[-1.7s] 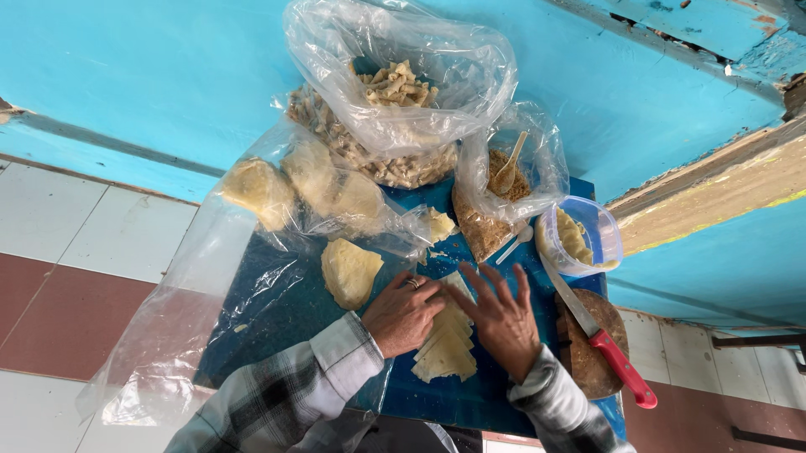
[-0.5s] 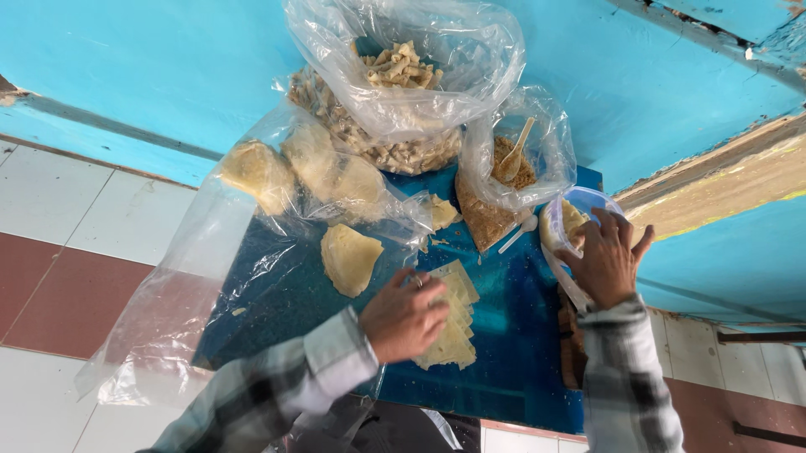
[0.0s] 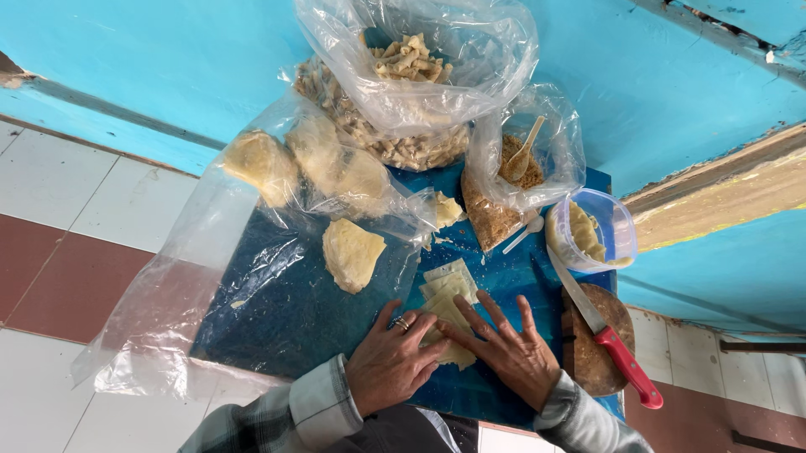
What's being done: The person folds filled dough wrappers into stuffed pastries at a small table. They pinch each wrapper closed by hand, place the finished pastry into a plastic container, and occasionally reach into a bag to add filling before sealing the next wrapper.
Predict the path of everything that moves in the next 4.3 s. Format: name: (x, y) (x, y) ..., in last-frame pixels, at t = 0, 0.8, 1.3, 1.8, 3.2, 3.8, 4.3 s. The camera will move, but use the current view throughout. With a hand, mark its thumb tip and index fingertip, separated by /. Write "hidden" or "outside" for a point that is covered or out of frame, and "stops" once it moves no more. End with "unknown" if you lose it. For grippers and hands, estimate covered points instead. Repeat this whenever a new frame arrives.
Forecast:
small white plastic spoon: (524, 234) (524, 234) (524, 234) hidden hidden (515, 170) (539, 194)
left hand: (438, 368)/(445, 344) (438, 370)/(445, 348) (435, 365)/(445, 346) (435, 363)/(441, 336) (422, 345)/(425, 336) stops
right hand: (479, 340)/(444, 319) (480, 329)/(441, 310) (509, 271)/(472, 243) (531, 143)/(523, 134) (507, 176)/(507, 175) (516, 170)/(521, 170) (549, 187)/(545, 189)

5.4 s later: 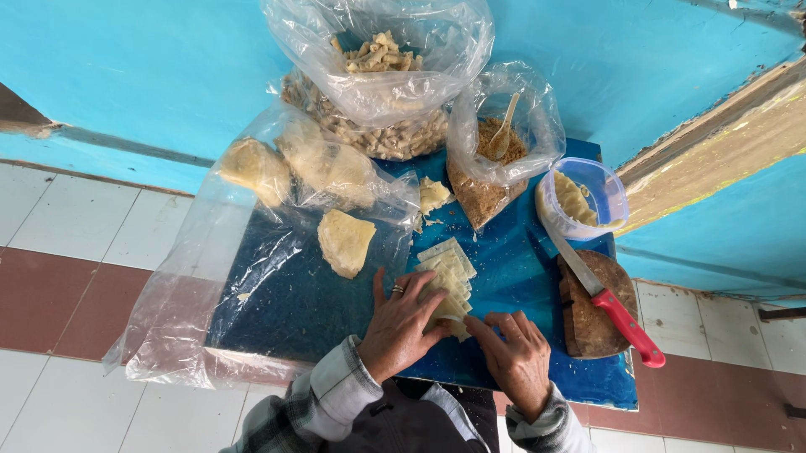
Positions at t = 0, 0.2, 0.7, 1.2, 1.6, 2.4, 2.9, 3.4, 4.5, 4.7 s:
small white plastic spoon: (456, 320) (456, 321) (456, 321) (566, 175) (533, 155) (522, 158) stops
left hand: (449, 333)/(443, 295) (448, 334)/(442, 296) (422, 348)/(419, 320) (420, 345)/(411, 343) (426, 342)/(415, 340) (427, 336)/(419, 335) (439, 337)/(440, 315) (436, 329)/(436, 327) stops
right hand: (475, 332)/(467, 317) (477, 334)/(469, 318) (479, 337)/(471, 321) (595, 183)/(585, 179) (556, 153)/(548, 151) (471, 331)/(478, 326) (459, 332)/(469, 319) (454, 348)/(454, 318) (449, 323)/(450, 314) (448, 321)/(455, 311)

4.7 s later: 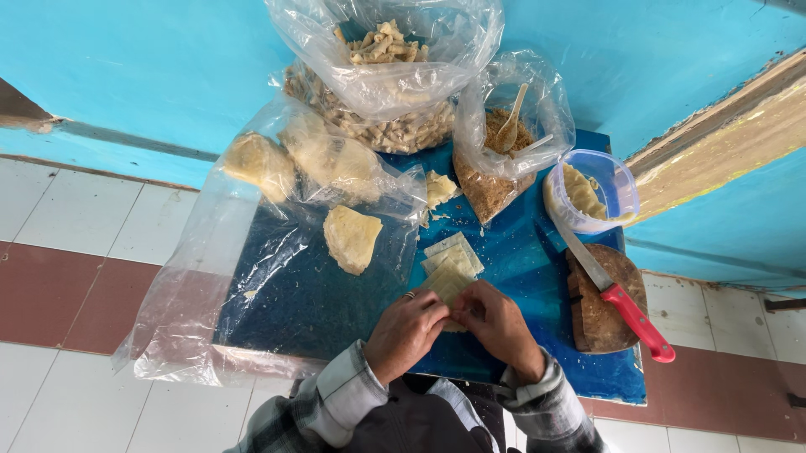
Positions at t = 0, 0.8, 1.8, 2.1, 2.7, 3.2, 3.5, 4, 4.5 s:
thin pale dough wrapper: (451, 303) (453, 300) (450, 287) (449, 284) (449, 294) (507, 262) (493, 24) hidden hidden
thin pale dough wrapper: (453, 326) (453, 326) (453, 326) (453, 326) (454, 326) (455, 327) (456, 324) (470, 300) (448, 309)
left hand: (447, 323)/(444, 317) (445, 316)/(449, 307) (439, 303)/(446, 285) (447, 293)/(447, 284) (448, 306)/(434, 295) (455, 330)/(444, 324) (459, 320)/(452, 317) (462, 289)/(462, 290) (433, 319)/(430, 295)
right hand: (455, 313)/(462, 303) (460, 312)/(464, 299) (458, 302)/(460, 286) (460, 299)/(458, 274) (461, 305)/(467, 286) (520, 269)/(518, 260) (511, 58)/(517, 22) (480, 304)/(484, 289) (477, 336)/(463, 313)

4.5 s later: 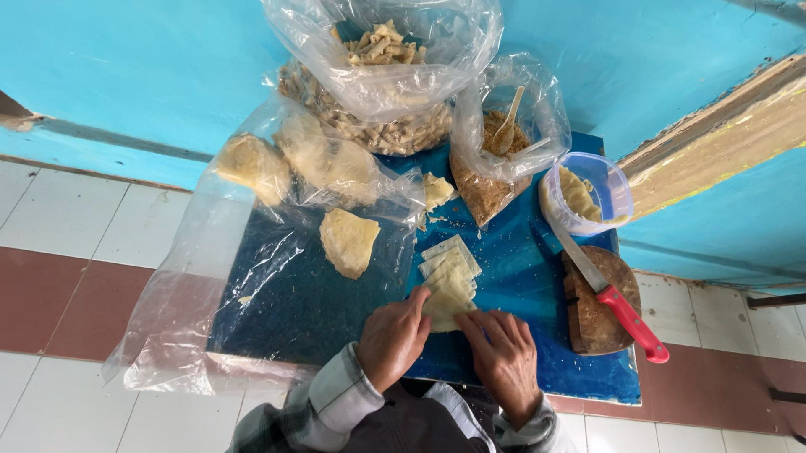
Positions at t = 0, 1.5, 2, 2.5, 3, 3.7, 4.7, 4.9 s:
small white plastic spoon: hidden (520, 144) (517, 145) (509, 235) (470, 325) (477, 331) hidden hidden
left hand: (431, 322)/(427, 298) (438, 318)/(432, 318) (439, 315)/(433, 315) (433, 316)/(428, 312) (447, 330)/(449, 298) (435, 334)/(440, 314) (426, 324)/(418, 316) (425, 323)/(419, 318)
right hand: (474, 339)/(460, 316) (528, 153)/(537, 154) (532, 140)/(531, 140) (541, 241)/(530, 243) (488, 329)/(488, 321) (499, 348)/(496, 335) (479, 340)/(491, 332) (474, 336)/(481, 330)

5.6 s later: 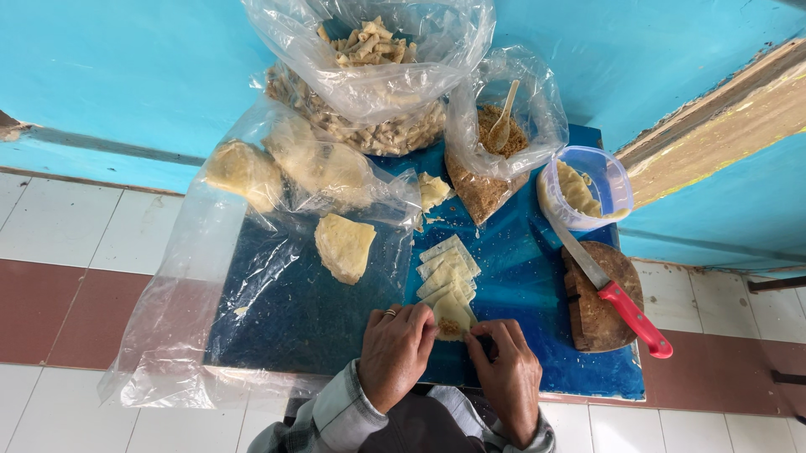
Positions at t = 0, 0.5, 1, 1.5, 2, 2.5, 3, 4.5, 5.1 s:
thin pale dough wrapper: (451, 321) (455, 322) (455, 323) (455, 320) (451, 323) (445, 314) (446, 313) (445, 305) (447, 295)
left hand: (436, 330)/(427, 328) (441, 336)/(441, 325) (438, 339)/(443, 325) (443, 339)/(445, 327) (436, 337)/(440, 327) (437, 322)/(433, 321) (437, 315)/(431, 316) (437, 302)/(432, 298) (441, 303)/(437, 294)
right hand: (469, 334)/(477, 330) (466, 341)/(477, 323) (471, 336)/(481, 328) (465, 337)/(481, 327) (453, 349)/(458, 327) (453, 330)/(449, 320) (458, 328)/(447, 315) (452, 318)/(455, 310) (455, 307)/(456, 299)

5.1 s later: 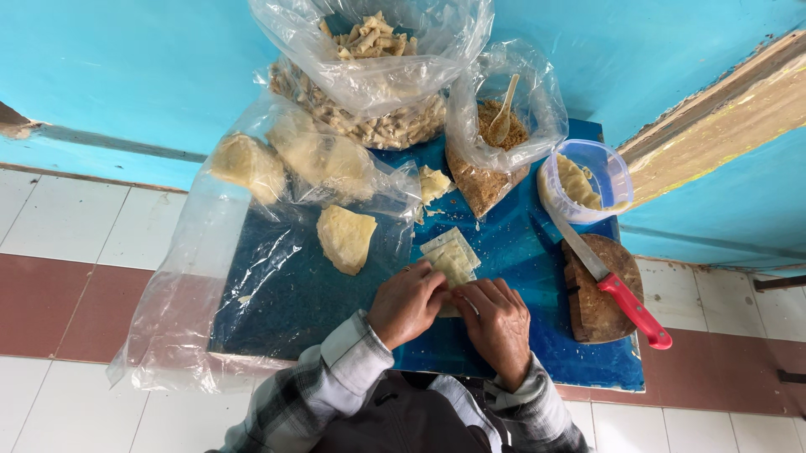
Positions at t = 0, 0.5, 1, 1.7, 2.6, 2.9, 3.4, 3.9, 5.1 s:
thin pale dough wrapper: (450, 288) (450, 278) (452, 270) (457, 281) hidden hidden hidden hidden hidden
left hand: (444, 297)/(440, 287) (441, 294)/(445, 278) (443, 278)/(442, 272) (446, 266)/(445, 269) (463, 327)/(468, 277) (444, 310)/(447, 287) (437, 310)/(440, 294) (439, 306)/(436, 298) (438, 306)/(431, 295)
right hand: (458, 299)/(458, 292) (465, 295)/(456, 280) (458, 283)/(457, 263) (462, 304)/(470, 288) (477, 312)/(470, 301) (465, 308)/(471, 288) (560, 207)/(574, 201) (498, 294)/(469, 268) (530, 123)/(526, 122)

